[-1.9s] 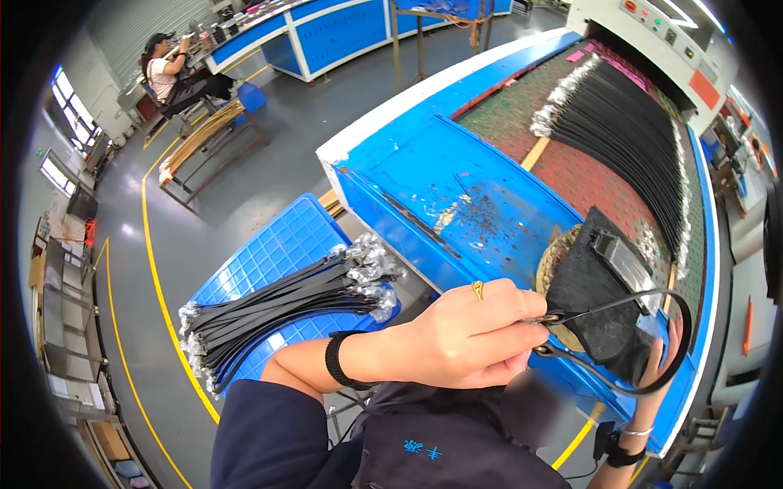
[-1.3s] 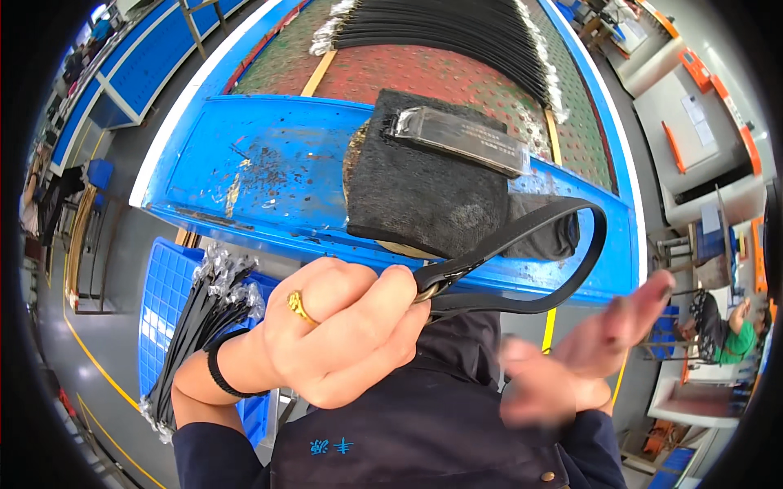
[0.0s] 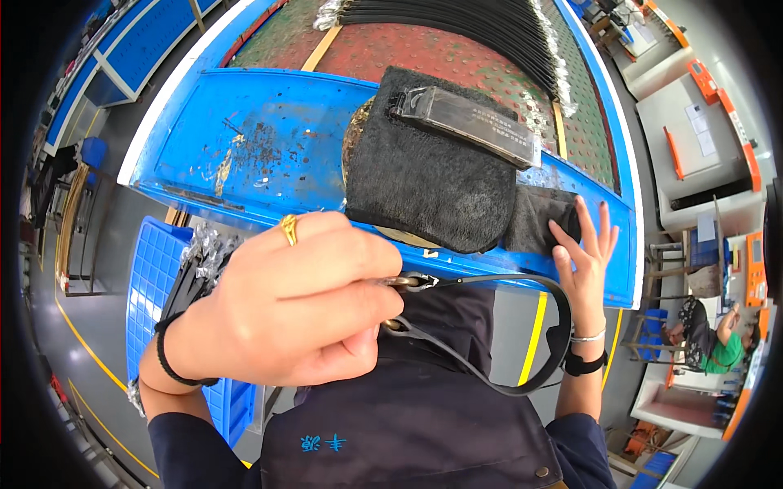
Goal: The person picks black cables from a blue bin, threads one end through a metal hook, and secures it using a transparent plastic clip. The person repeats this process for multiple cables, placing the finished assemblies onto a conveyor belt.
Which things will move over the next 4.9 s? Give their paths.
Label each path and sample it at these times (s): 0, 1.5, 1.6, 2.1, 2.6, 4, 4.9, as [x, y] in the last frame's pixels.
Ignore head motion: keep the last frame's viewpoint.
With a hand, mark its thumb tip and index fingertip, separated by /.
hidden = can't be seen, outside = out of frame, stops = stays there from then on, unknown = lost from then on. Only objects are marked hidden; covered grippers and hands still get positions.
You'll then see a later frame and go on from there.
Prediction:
black strap with metal hooks: [564, 330] [557, 366] [554, 370] [550, 369] [611, 277] outside [544, 149]
transparent plastic applicator box: [469, 125] [469, 125] [469, 125] [469, 125] [469, 125] [601, 180] [571, 280]
left hand: [345, 314]/[392, 302] [399, 351]/[412, 336] [401, 349]/[414, 337] [398, 344]/[408, 335] [329, 252]/[353, 243] [222, 205]/[216, 181] [367, 287]/[409, 275]
right hand: [561, 243]/[559, 228] [552, 391]/[503, 317] [541, 403]/[495, 326] [529, 401]/[491, 323] [547, 243]/[557, 219] [662, 223]/[639, 180] [675, 318]/[675, 208]

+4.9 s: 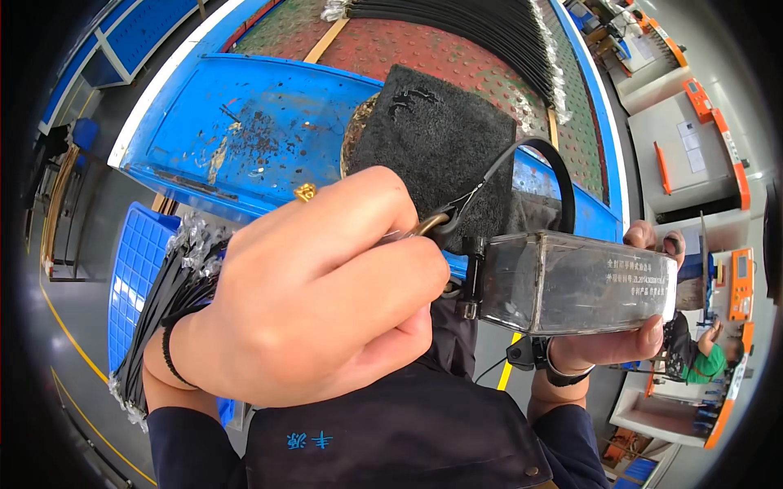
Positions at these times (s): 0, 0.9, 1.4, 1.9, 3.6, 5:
black strap with metal hooks: [557, 159] [550, 152] [587, 129] [357, 17] [589, 34] [579, 124]
transparent plastic applicator box: [573, 284] [576, 293] [570, 286] [542, 140] [484, 146] [484, 146]
left hand: [374, 283]/[421, 271] [364, 275]/[408, 258] [358, 270]/[409, 273] [182, 152]/[193, 144] [348, 269]/[361, 251] [332, 288]/[363, 272]
right hand: [665, 323]/[667, 223] [655, 344]/[676, 249] [661, 321]/[661, 226] [603, 190]/[606, 155] [528, 260]/[535, 232] [546, 261]/[539, 242]

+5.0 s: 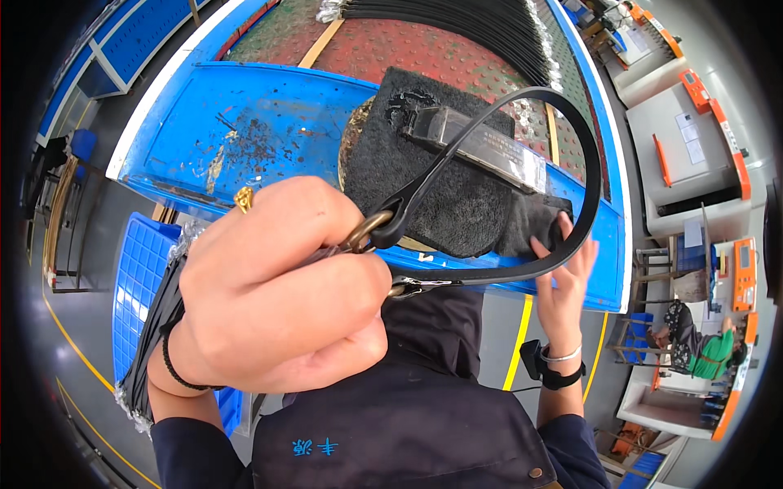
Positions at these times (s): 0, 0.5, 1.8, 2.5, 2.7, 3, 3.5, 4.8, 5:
black strap with metal hooks: [580, 125] [598, 156] [735, 245] hidden hidden hidden [487, 18] [453, 35] [448, 35]
left hand: [335, 298]/[365, 283] [376, 318]/[408, 310] [321, 356]/[360, 354] [501, 420]/[516, 387] [513, 420]/[535, 374] [372, 221]/[397, 187] outside [324, 17]/[322, 19] [328, 19]/[326, 20]
right hand: [549, 260]/[541, 241] [502, 384]/[485, 311] [529, 260]/[541, 236] [503, 449]/[514, 405] [531, 410]/[530, 379] [625, 276]/[613, 279] [595, 142]/[594, 148] [552, 118]/[556, 120] [554, 119]/[559, 120]

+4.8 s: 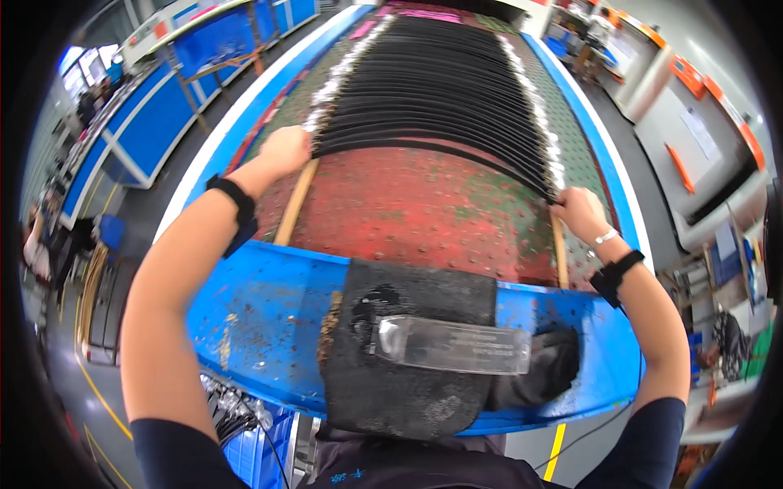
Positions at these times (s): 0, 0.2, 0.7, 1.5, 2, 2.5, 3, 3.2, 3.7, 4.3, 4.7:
small dark gray cloth: [538, 370] [538, 370] [538, 370] [521, 378] [524, 411] [575, 396] [530, 372] [528, 374] [520, 384] [517, 397] [517, 397]
left hand: [301, 150]/[300, 152] [306, 152]/[305, 152] [302, 150]/[301, 149] [242, 366]/[234, 315] [253, 419]/[243, 373] [263, 410]/[254, 368] [263, 400]/[259, 362] [265, 403]/[259, 365] [202, 411]/[192, 378] [213, 425]/[209, 420] [220, 420]/[214, 419]
right hand: [557, 211]/[563, 209] [559, 211]/[566, 209] [559, 212]/[566, 210] [544, 367]/[539, 347] [569, 423]/[564, 426] [632, 365]/[631, 356] [522, 415]/[515, 407] [520, 419]/[510, 412] [517, 416]/[531, 377] [538, 386]/[539, 380] [551, 402]/[552, 391]

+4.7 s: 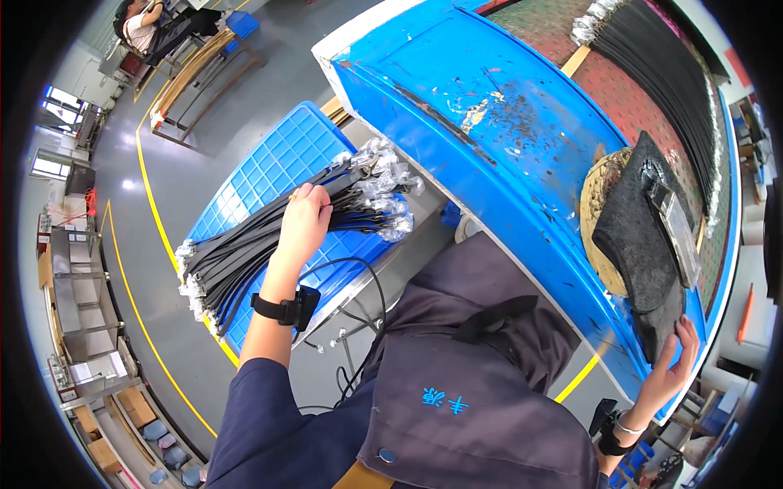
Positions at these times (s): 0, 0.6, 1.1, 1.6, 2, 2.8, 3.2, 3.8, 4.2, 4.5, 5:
black strap with metal hooks: [300, 210] [527, 334] [498, 287] [516, 284] [500, 337] [568, 357] [672, 355] [658, 349] [635, 377] [626, 381] [632, 376]
left hand: [329, 207]/[323, 202] [554, 348]/[552, 333] [441, 280]/[438, 269] [492, 277]/[501, 256] [551, 358]/[534, 344] [540, 351]/[549, 345] [545, 320]/[559, 319] [558, 319]/[560, 323] [555, 353]/[565, 352] [553, 353]/[564, 352] [559, 324]/[578, 324]
right hand: [676, 337]/[677, 330] [630, 359]/[615, 288] [729, 383]/[733, 367] [719, 397]/[724, 382] [625, 382]/[625, 362] [550, 365]/[564, 355] [691, 311]/[712, 287] [681, 287]/[704, 268] [606, 356]/[618, 347] [599, 370]/[614, 359] [577, 375]/[619, 330]

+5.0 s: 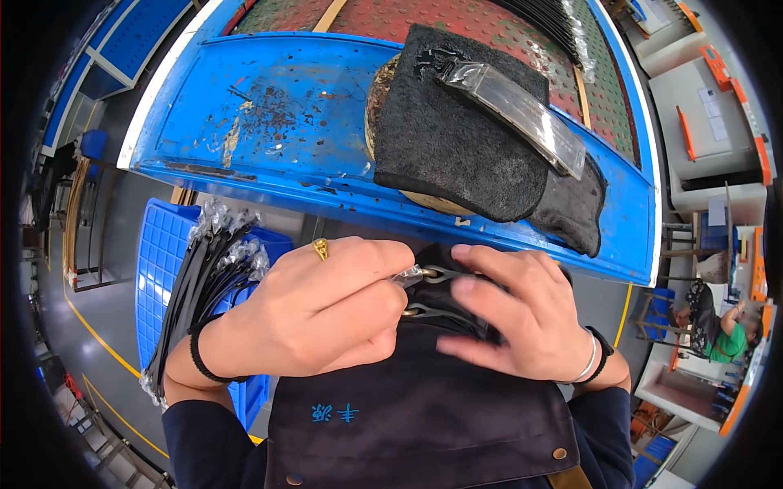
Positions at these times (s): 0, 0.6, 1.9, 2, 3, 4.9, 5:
transparent plastic applicator box: [516, 115] [516, 115] [635, 173] [647, 191] [589, 292] [560, 91] [518, 99]
black strap with metal hooks: [526, 318] [590, 263] [561, 285] [562, 283] [564, 347] [569, 278] [571, 286]
left hand: [376, 307]/[385, 304] [377, 319]/[372, 318] [367, 311]/[366, 314] [370, 311]/[368, 316] [406, 320]/[400, 330] [335, 323]/[327, 334] [340, 331]/[325, 339]
right hand: [462, 336]/[460, 278] [480, 310]/[469, 284] [690, 211]/[662, 160] [699, 230]/[668, 174] [667, 312]/[664, 212] [627, 129]/[615, 96] [555, 121]/[564, 92]

